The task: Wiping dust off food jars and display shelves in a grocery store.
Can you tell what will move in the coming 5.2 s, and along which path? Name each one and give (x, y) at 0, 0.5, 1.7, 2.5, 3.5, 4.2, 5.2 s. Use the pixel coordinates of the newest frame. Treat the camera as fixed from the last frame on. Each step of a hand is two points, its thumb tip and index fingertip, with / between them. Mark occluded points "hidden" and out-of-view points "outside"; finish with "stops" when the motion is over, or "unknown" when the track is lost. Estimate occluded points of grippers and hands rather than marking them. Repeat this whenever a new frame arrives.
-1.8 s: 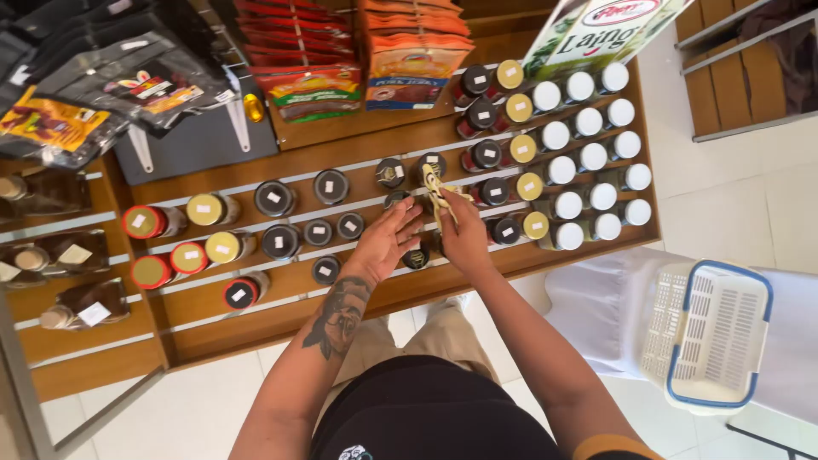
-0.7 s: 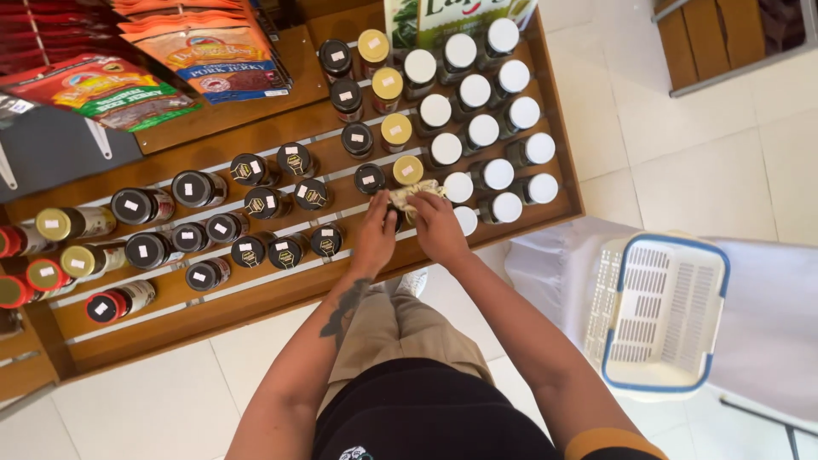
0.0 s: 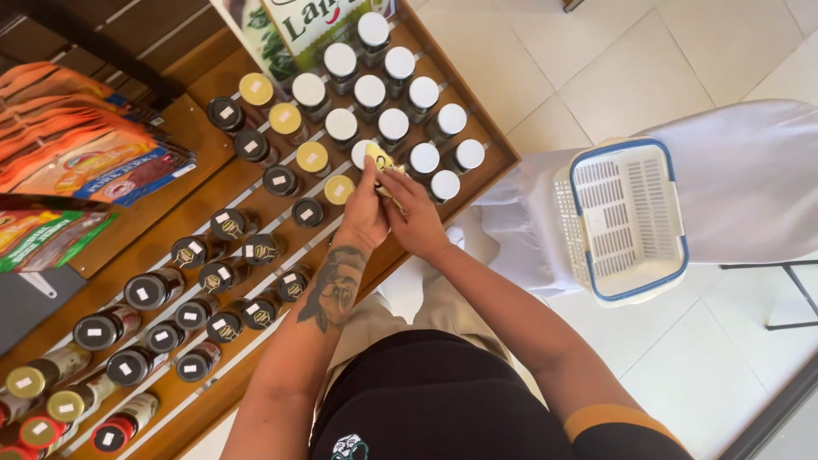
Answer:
yellow patterned cloth: (381, 166) (471, 145) (494, 175) (651, 223) (629, 222) (589, 199) (476, 145)
white-lidded glass jar: (467, 156) hidden (491, 165) (661, 199) (634, 197) (623, 190) (623, 190)
white-lidded glass jar: (447, 121) (447, 121) (447, 121) (447, 121) (447, 121) (447, 121) (466, 115)
left hand: (365, 161)/(392, 163) (446, 149)/(444, 142) (479, 187)/(480, 154) (642, 212)/(660, 182) (625, 208)/(642, 179) (585, 194)/(584, 185) (464, 131)/(462, 98)
right hand: (386, 204)/(379, 175) (474, 177)/(463, 152) (497, 182)/(491, 152) (659, 217)/(662, 198) (637, 214)/(641, 199) (591, 203)/(589, 192) (478, 135)/(477, 113)

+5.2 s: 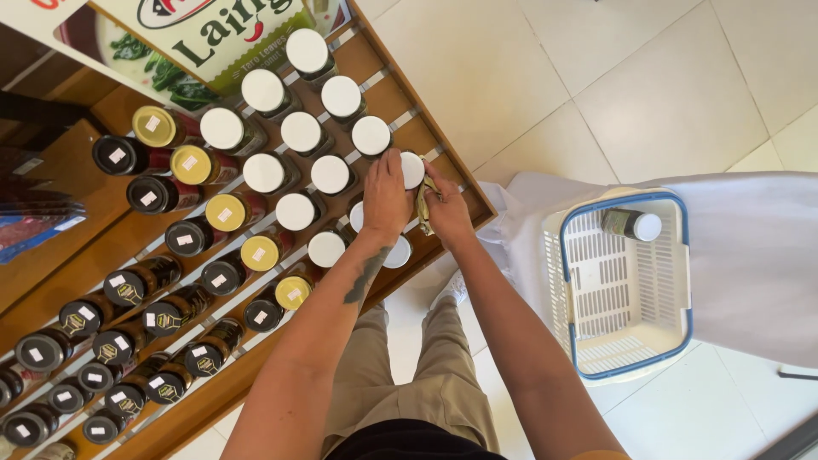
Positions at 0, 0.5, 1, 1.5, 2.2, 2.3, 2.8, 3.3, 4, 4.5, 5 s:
yellow patterned cloth: (426, 203) (457, 227) (607, 312) (613, 307) (652, 292) (655, 290) (541, 247) (412, 190) (402, 156) (410, 189) (500, 237)
white-lidded glass jar: (408, 170) (449, 194) (619, 278) (618, 278) (622, 271) (627, 263) stops
white-lidded glass jar: (371, 137) (371, 137) (371, 137) (371, 137) (371, 137) (371, 137) (371, 137) (371, 137) (373, 137) (386, 155) (498, 204)
left hand: (409, 189)/(398, 153) (452, 213)/(442, 169) (617, 298)/(643, 258) (620, 292)/(645, 260) (619, 287)/(646, 253) (624, 288)/(648, 256) (527, 253)/(541, 227) (394, 208)/(387, 183) (385, 158)/(356, 120) (394, 178)/(372, 133) (493, 222)/(486, 176)
right hand: (427, 192)/(425, 163) (464, 218)/(467, 188) (619, 305)/(630, 282) (628, 298)/(629, 281) (652, 295)/(668, 282) (658, 293)/(666, 280) (529, 255)/(536, 240) (425, 199)/(409, 181) (404, 170)/(395, 129) (407, 187)/(406, 149) (498, 235)/(510, 198)

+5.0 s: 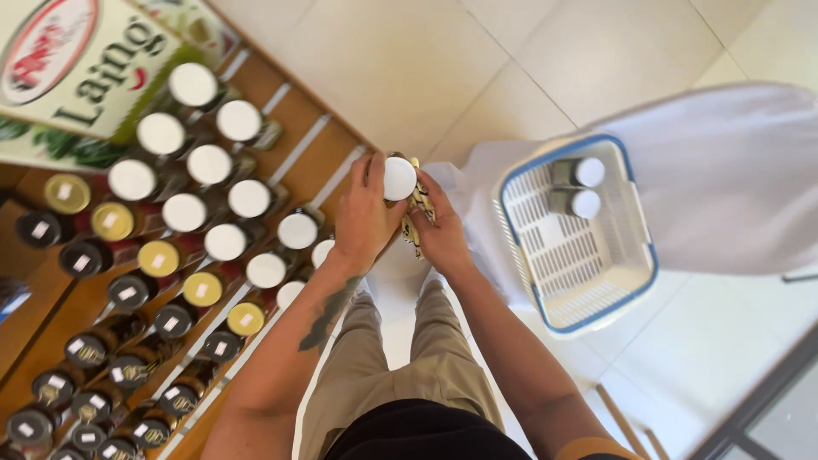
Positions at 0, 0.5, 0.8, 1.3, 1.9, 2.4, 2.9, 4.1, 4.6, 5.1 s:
yellow patterned cloth: (417, 211) (560, 257) (553, 255) (537, 244) (557, 238) (439, 189) (303, 131) (334, 170) (510, 232) (617, 292)
white-lidded glass jar: (397, 179) (572, 217) (575, 211) (555, 198) (570, 191) stops
white-lidded glass jar: (245, 124) (245, 124) (245, 124) (245, 124) (245, 124) (245, 124) (242, 106) (309, 134) (500, 196) (626, 259)
left hand: (405, 198)/(381, 154) (563, 240)/(572, 192) (570, 230)/(575, 189) (554, 215)/(553, 179) (560, 222)/(571, 185) (429, 180)/(417, 145) (281, 134)/(241, 95) (320, 156)/(282, 112) (503, 217)/(499, 164) (628, 268)/(648, 238)
right hand: (414, 210)/(417, 171) (562, 251)/(578, 220) (555, 247)/(572, 225) (541, 232)/(553, 210) (552, 240)/(564, 219) (437, 199)/(440, 158) (308, 142)/(292, 100) (326, 162)/(321, 123) (505, 230)/(522, 194) (618, 285)/(636, 264)

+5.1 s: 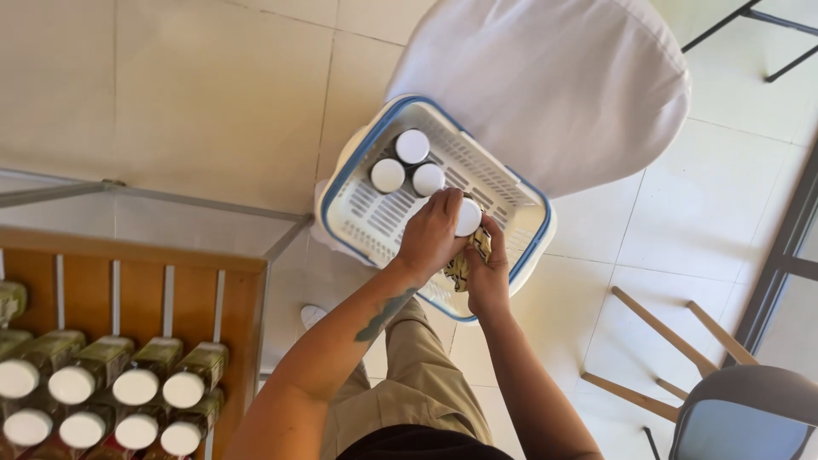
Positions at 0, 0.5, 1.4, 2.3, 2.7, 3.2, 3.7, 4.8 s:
yellow patterned cloth: (468, 257) (486, 220) (409, 197) (44, 247) (38, 236) (59, 263) (235, 272) (450, 238)
white-lidded glass jar: (465, 217) (483, 184) (459, 188) stops
white-lidded glass jar: (9, 300) (9, 300) (9, 300) (9, 300) outside outside (173, 243) (443, 195)
left hand: (463, 230)/(460, 194) (474, 184)/(476, 167) (399, 215)/(398, 187) (29, 262)/outside (26, 232)/outside (32, 254)/outside (202, 256)/(139, 218) (447, 215)/(432, 176)
right hand: (467, 248)/(478, 218) (486, 208)/(492, 186) (400, 209)/(403, 177) (56, 257)/(19, 226) (46, 248)/outside (54, 269)/(16, 223) (234, 277)/(221, 220) (446, 233)/(455, 195)

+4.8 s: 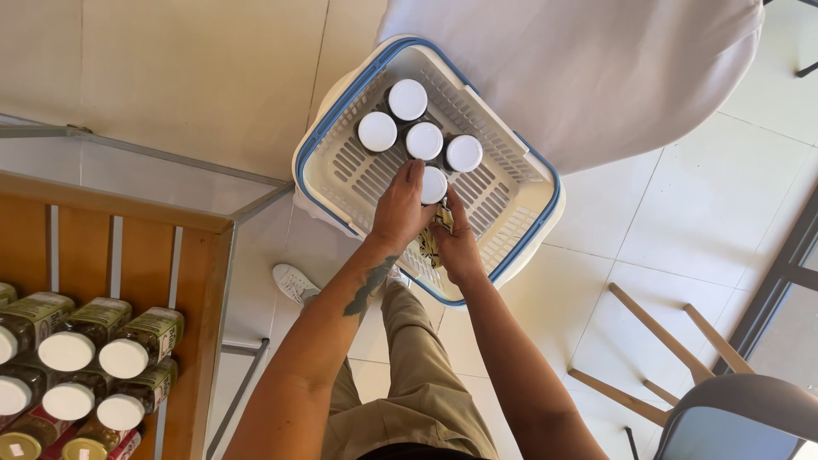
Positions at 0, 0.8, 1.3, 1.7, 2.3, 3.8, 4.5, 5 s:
yellow patterned cloth: (436, 233) (414, 245) (190, 265) (1, 257) outside (61, 192) (128, 226) (131, 219)
white-lidded glass jar: (431, 185) (386, 224) stops
left hand: (435, 206)/(420, 161) (404, 230)/(372, 200) (172, 260)/(172, 250) outside outside (93, 255)/(74, 233) (132, 263)/(123, 238) (138, 261)/(131, 237)
right hand: (432, 226)/(445, 185) (416, 238)/(420, 220) (193, 254)/(187, 239) (3, 240)/outside (89, 207)/(51, 189) (132, 216)/(85, 194) (182, 260)/(141, 237) (183, 251)/(146, 226)

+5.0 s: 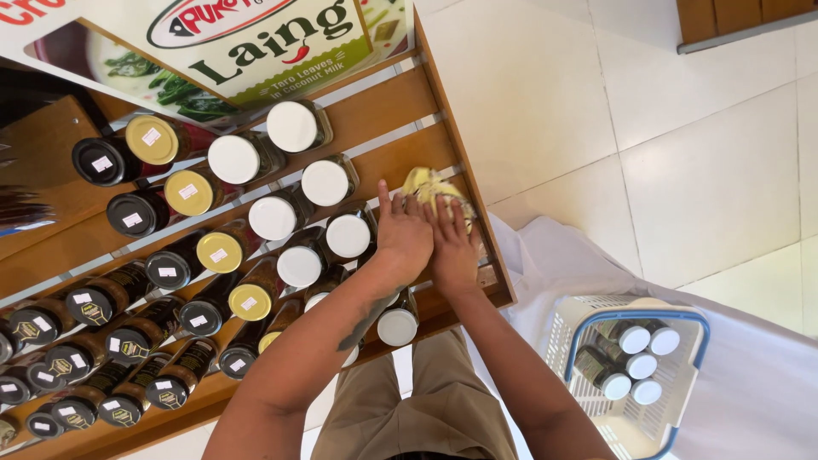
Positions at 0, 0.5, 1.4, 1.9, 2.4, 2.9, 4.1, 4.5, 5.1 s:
yellow patterned cloth: (431, 194) (427, 195) (436, 233) (461, 236) (463, 248) (469, 233) (405, 169) (425, 240) (534, 304)
left hand: (419, 231)/(418, 205) (416, 235)/(415, 204) (468, 262)/(470, 228) (491, 280)/(459, 246) (500, 279)/(464, 245) (474, 271)/(453, 243) (422, 241)/(410, 208) (408, 222)/(424, 200) (522, 293)/(525, 282)
right hand: (429, 241)/(427, 204) (416, 242)/(419, 205) (432, 280)/(443, 239) (450, 278)/(459, 246) (463, 277)/(466, 253) (476, 258)/(483, 236) (415, 205)/(410, 178) (423, 260)/(427, 238) (518, 342)/(539, 319)

